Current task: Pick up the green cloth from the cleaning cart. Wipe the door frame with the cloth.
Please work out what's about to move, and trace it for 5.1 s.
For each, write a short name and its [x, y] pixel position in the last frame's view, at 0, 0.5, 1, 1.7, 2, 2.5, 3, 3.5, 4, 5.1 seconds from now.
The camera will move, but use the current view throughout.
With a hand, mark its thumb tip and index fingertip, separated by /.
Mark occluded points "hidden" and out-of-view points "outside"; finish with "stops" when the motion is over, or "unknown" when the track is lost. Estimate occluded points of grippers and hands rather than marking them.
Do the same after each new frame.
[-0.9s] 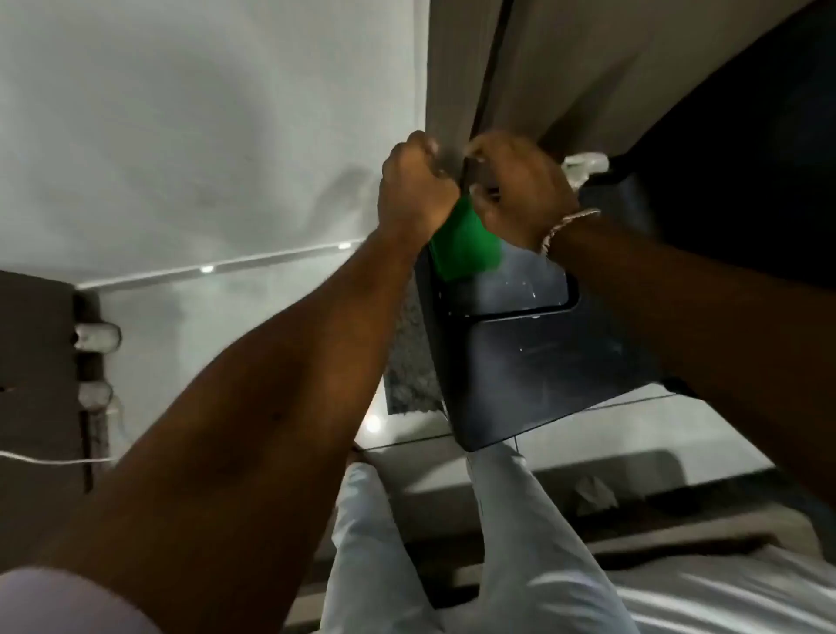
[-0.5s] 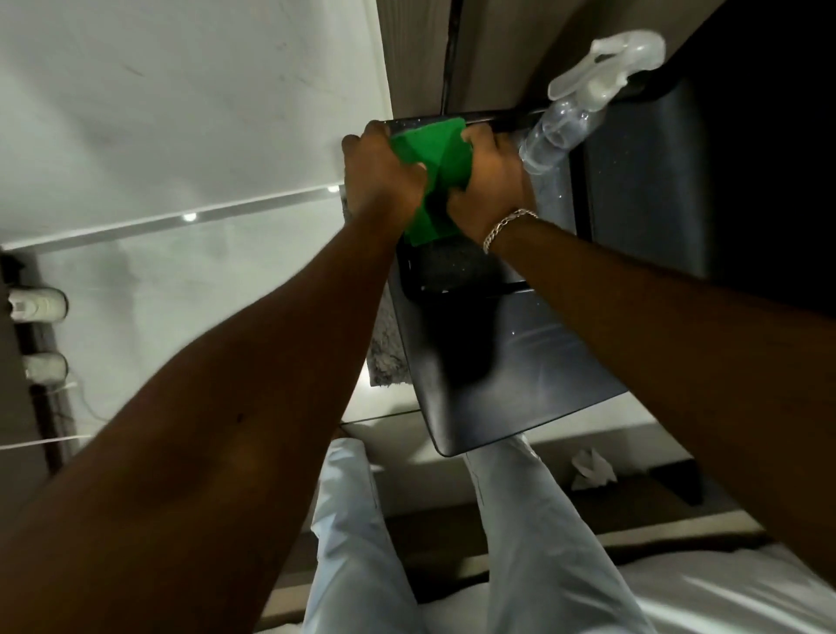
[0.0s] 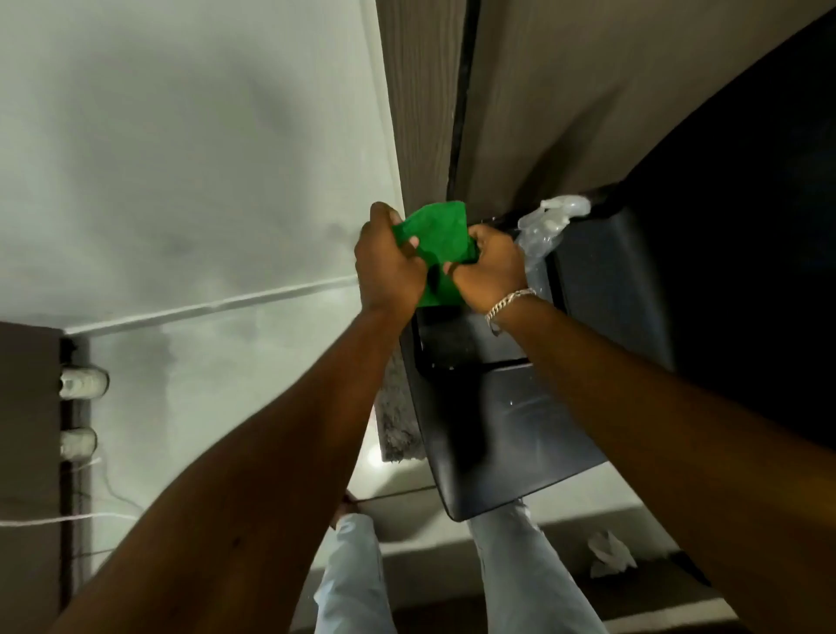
right hand: [449, 262]/[452, 245] outside unknown

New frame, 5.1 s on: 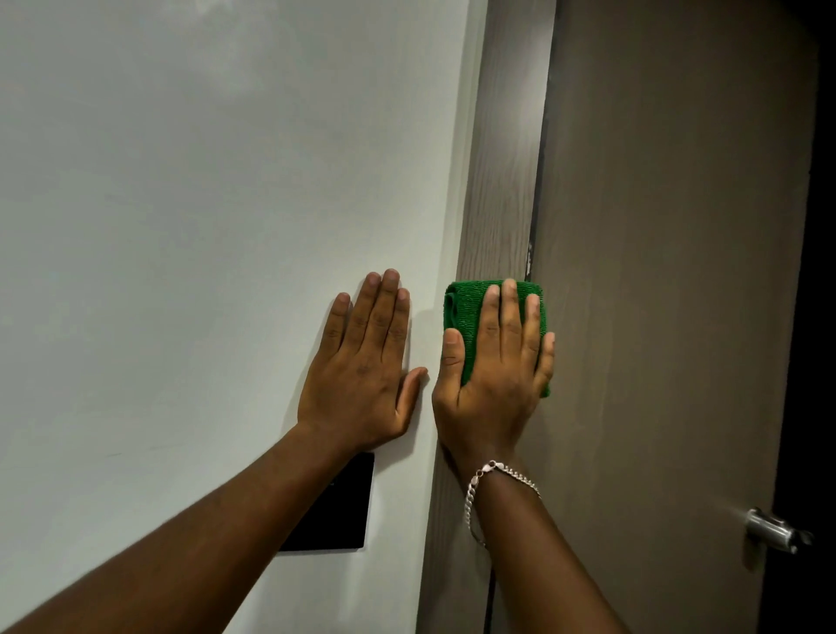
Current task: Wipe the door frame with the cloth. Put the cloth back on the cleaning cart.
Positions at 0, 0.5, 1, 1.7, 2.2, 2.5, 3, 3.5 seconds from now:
green folded cloth: [496, 337] [494, 285] [483, 367] [485, 390] [480, 432] [473, 501] outside outside
left hand: [422, 365]/[396, 289] [421, 364]/[398, 288] [402, 349]/[389, 272] [403, 351]/[383, 277] [460, 446]/[436, 406] [441, 530]/[431, 511] outside outside
right hand: [464, 333]/[507, 293] [453, 297]/[492, 249] [445, 379]/[481, 323] [436, 411]/[481, 358] [493, 451]/[521, 388] [483, 546]/[535, 479] outside outside

